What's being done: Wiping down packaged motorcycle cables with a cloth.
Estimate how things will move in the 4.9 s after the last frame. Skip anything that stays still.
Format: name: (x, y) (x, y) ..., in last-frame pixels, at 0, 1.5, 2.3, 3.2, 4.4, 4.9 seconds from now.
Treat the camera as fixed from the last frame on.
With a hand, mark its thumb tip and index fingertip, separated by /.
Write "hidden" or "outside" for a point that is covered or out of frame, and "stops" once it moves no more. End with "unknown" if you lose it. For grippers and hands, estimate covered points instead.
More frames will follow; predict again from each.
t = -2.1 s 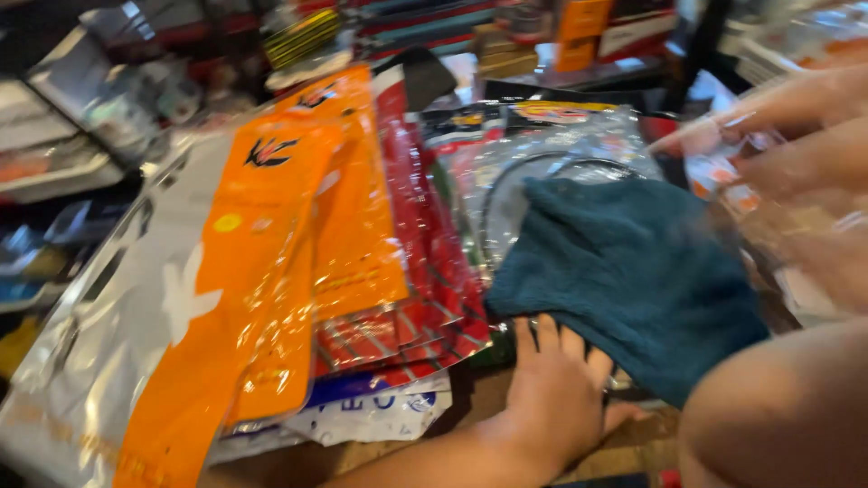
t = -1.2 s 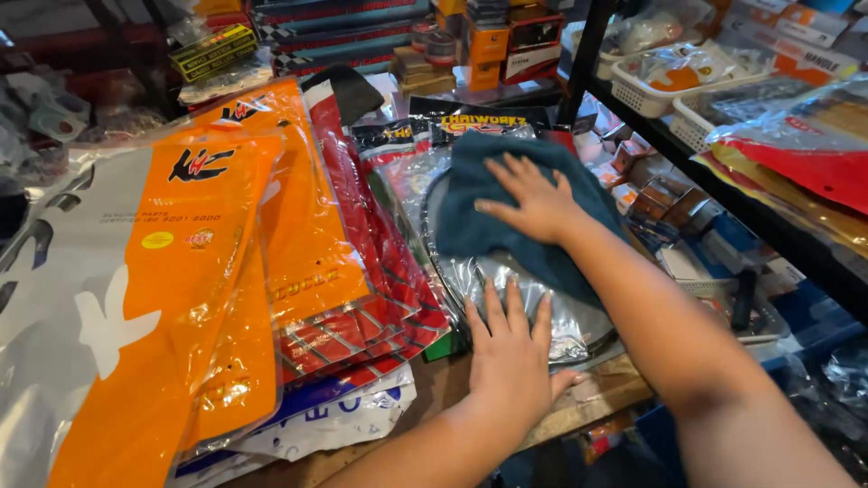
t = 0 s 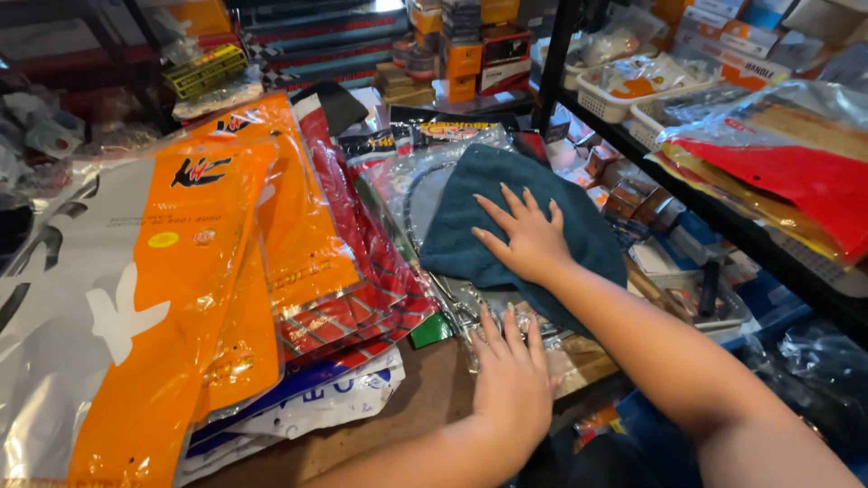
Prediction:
dark teal cloth: (522, 230) (501, 247) (510, 264) (520, 245) (530, 245) (529, 239)
left hand: (556, 376)/(532, 318) (555, 408)/(570, 365) (548, 403)/(566, 365) (544, 404)/(566, 365) (553, 405)/(573, 365) (557, 391)/(572, 345)
right hand: (478, 234)/(477, 199) (463, 314)/(435, 262) (489, 345)/(447, 259) (487, 281)/(475, 219) (523, 289)/(512, 208) (491, 284)/(481, 220)

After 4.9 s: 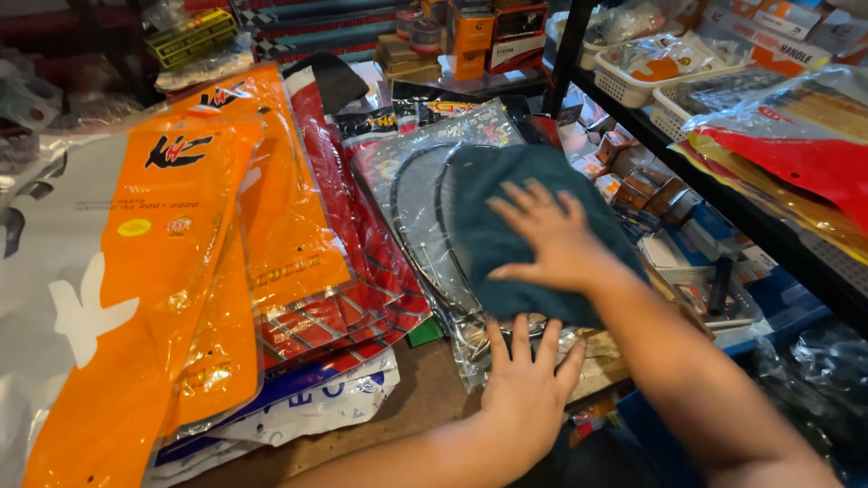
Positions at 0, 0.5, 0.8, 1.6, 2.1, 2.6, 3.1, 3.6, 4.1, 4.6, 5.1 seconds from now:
dark teal cloth: (540, 233) (505, 167) (462, 174) (502, 174) (475, 191) (492, 189) (485, 199) (503, 187) (497, 190) (489, 198) (477, 206)
left hand: (563, 395)/(580, 346) (573, 413)/(577, 346) (572, 406)/(576, 348) (556, 397)/(567, 344) (567, 420)/(582, 353) (569, 382)/(575, 361) (571, 410)/(571, 355) (565, 409)/(575, 353) (566, 396)/(577, 352) (564, 406)/(575, 354) (565, 424)/(575, 352)
right hand: (496, 279)/(486, 209) (451, 148)/(475, 129) (391, 189)/(397, 154) (437, 160)/(461, 135) (413, 237)/(400, 181) (437, 190)/(443, 158) (418, 226)/(420, 176) (457, 199)/(474, 148) (470, 201)/(471, 157) (441, 206)/(435, 168) (422, 238)/(408, 199)

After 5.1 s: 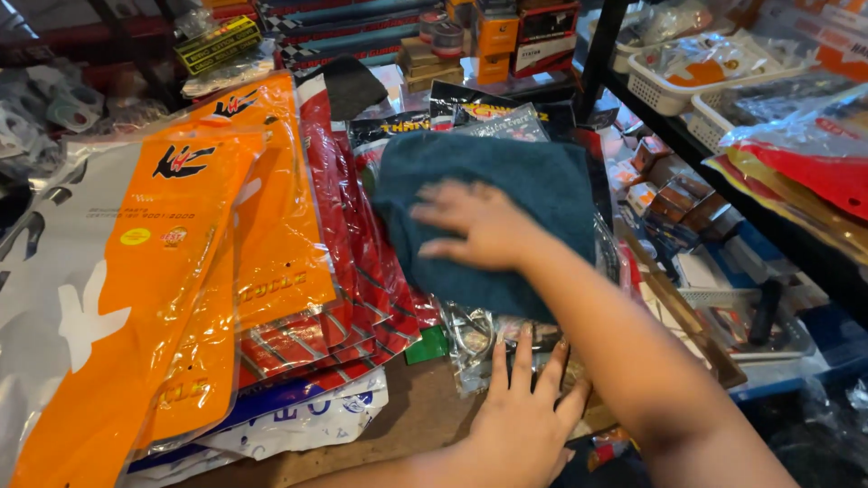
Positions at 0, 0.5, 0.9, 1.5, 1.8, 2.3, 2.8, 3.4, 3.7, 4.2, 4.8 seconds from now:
dark teal cloth: (488, 217) (515, 197) (495, 177) (512, 172) (508, 192) (497, 166) (511, 267) (517, 176) (519, 161) (528, 257) (521, 168)
left hand: (572, 456)/(588, 378) (572, 456)/(590, 378) (572, 450)/(590, 378) (573, 454)/(593, 375) (570, 447)/(593, 378) (583, 463)/(583, 394) (576, 443)/(594, 383) (572, 420)/(593, 373) (571, 423)/(595, 371) (574, 420)/(594, 373) (580, 432)/(588, 374)
right hand: (429, 249)/(418, 207) (468, 244)/(465, 204) (413, 235)/(418, 191) (458, 224)/(466, 187) (445, 278)/(446, 248) (411, 193)/(415, 181) (529, 328)/(497, 302) (475, 175)/(485, 141) (473, 151)/(497, 130) (516, 302)/(494, 257) (474, 156)/(499, 134)

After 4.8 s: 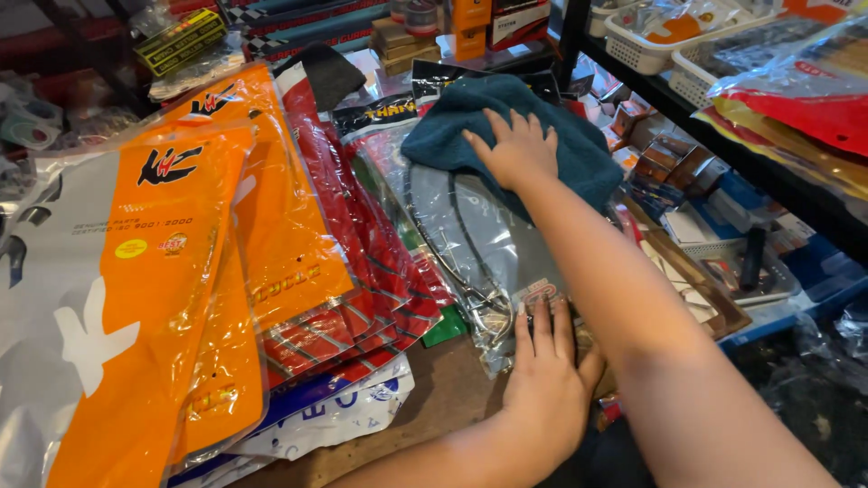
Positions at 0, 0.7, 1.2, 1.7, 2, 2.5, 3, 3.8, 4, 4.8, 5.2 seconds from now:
dark teal cloth: (513, 142) (509, 174) (510, 216) (518, 180) (518, 183) (516, 185) (504, 181) stops
left hand: (597, 395)/(599, 339) (599, 387)/(604, 339) (597, 411)/(606, 338) (590, 423)/(602, 342) (594, 421)/(604, 341) (593, 424)/(603, 342) (591, 360)/(601, 336) stops
right hand: (466, 134)/(487, 110) (462, 207)/(465, 157) (524, 294)/(467, 219) (477, 208)/(465, 169) (479, 208)/(466, 168) (478, 211)/(465, 172) (476, 212)/(461, 171) (476, 212)/(461, 171) (476, 212)/(461, 170) (476, 211)/(461, 171) (471, 235)/(459, 172)

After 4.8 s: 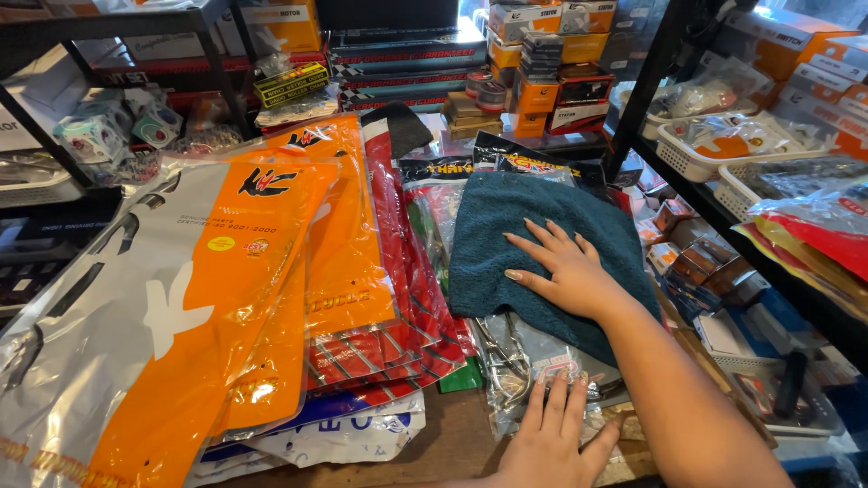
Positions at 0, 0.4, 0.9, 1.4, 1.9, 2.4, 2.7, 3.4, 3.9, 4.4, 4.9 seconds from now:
dark teal cloth: (547, 255) (548, 257) (540, 281) (539, 284) (538, 284) (536, 278) (537, 275) (536, 282) (538, 285) (544, 283) (574, 246)
left hand: (604, 455)/(617, 420) (602, 448)/(617, 423) (598, 451)/(615, 420) (602, 446)/(617, 421) (602, 454)/(615, 426) (601, 457)/(613, 429) (608, 455)/(619, 434) (575, 411)/(577, 387) (604, 439)/(608, 410) outside/(621, 426) outside/(623, 427)
right hand: (514, 275)/(507, 237) (506, 296)/(505, 237) (530, 375)/(493, 270) (532, 382)/(491, 274) (530, 371)/(491, 274) (512, 338)/(488, 272) (508, 336)/(490, 271) (505, 352)/(482, 282) (526, 365)/(488, 279) (528, 343)/(497, 273) (525, 264)/(537, 222)

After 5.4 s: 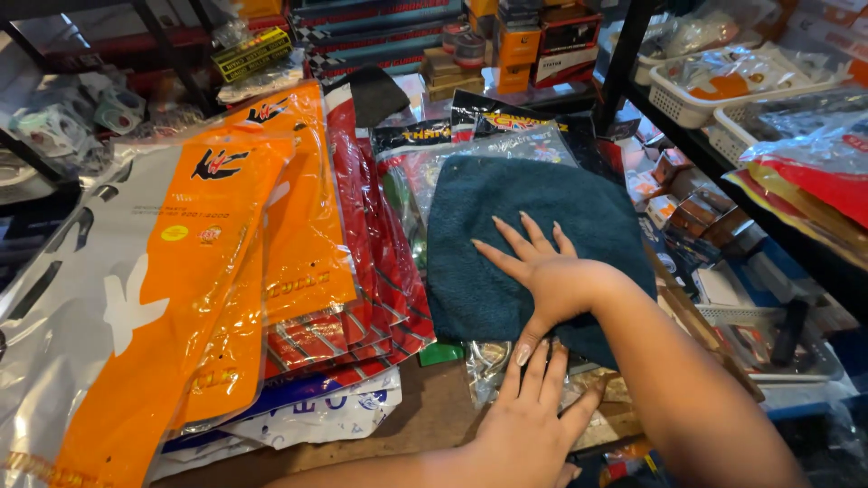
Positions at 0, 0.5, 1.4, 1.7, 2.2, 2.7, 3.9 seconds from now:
dark teal cloth: (536, 251) (521, 237) (516, 252) (517, 253) (517, 254) hidden hidden
right hand: (521, 355)/(475, 244) (500, 282)/(462, 233) (508, 303)/(482, 219) (513, 320)/(479, 227) (508, 317)/(477, 228) unknown

